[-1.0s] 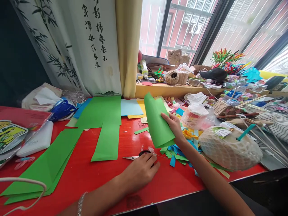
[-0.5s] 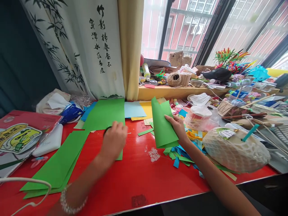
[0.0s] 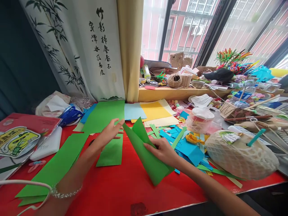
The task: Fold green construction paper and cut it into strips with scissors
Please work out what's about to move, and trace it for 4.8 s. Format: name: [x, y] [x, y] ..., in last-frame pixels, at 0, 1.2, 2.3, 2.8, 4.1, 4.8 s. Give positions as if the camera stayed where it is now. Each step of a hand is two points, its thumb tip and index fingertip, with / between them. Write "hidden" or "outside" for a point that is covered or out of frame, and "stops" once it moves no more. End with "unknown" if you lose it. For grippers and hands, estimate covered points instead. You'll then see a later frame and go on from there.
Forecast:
green construction paper sheet: [148, 150] [143, 158] [145, 174] [145, 173] [145, 169] [143, 180]
right hand: [145, 145]/[156, 150] [145, 137]/[142, 127] [143, 137]/[141, 140] [143, 137]/[142, 138] [143, 134]/[143, 136] [141, 141]/[141, 144]

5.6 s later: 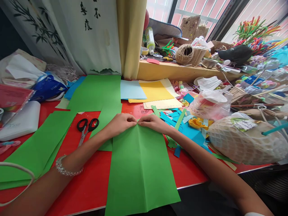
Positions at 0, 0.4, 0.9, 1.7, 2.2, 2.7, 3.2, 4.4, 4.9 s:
green construction paper sheet: [141, 164] [141, 164] [141, 163] [139, 165] [138, 165] [136, 157] [136, 151] [137, 152] [139, 154]
left hand: [136, 123]/[137, 124] [137, 123]/[137, 125] [138, 122]/[137, 123] [137, 123]/[137, 125] [138, 124]/[137, 125] [135, 117]/[136, 118] [130, 134]/[132, 123] [131, 134]/[131, 121] [133, 139]/[132, 123]
right hand: [139, 124]/[138, 127] [140, 124]/[137, 127] [139, 122]/[137, 125] [140, 124]/[139, 128] [140, 125]/[137, 127] [139, 121]/[138, 116] [135, 133]/[134, 118] [137, 128]/[136, 113] [135, 131]/[134, 119]

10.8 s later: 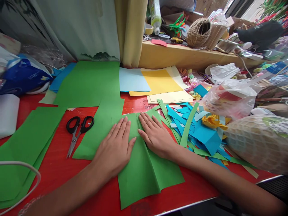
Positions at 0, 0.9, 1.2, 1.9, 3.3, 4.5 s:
green construction paper sheet: [148, 154] [145, 154] [146, 154] [144, 153] [141, 147] [142, 149]

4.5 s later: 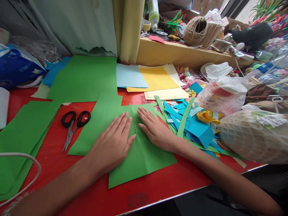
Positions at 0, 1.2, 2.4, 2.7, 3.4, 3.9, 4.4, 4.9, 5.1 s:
green construction paper sheet: [140, 143] [140, 143] [138, 138] [138, 135] [138, 135] [137, 129] stops

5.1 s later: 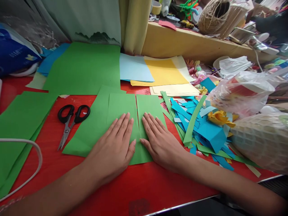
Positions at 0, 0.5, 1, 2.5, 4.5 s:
green construction paper sheet: [139, 128] [138, 129] [138, 126] [155, 121] [129, 146]
left hand: [136, 142]/[134, 120] [136, 143]/[131, 120] [135, 141]/[136, 120] [133, 139]/[129, 118] unknown
right hand: [139, 141]/[141, 120] [139, 139]/[142, 118] [141, 139]/[139, 121] [143, 135]/[142, 118] [136, 154]/[124, 136]

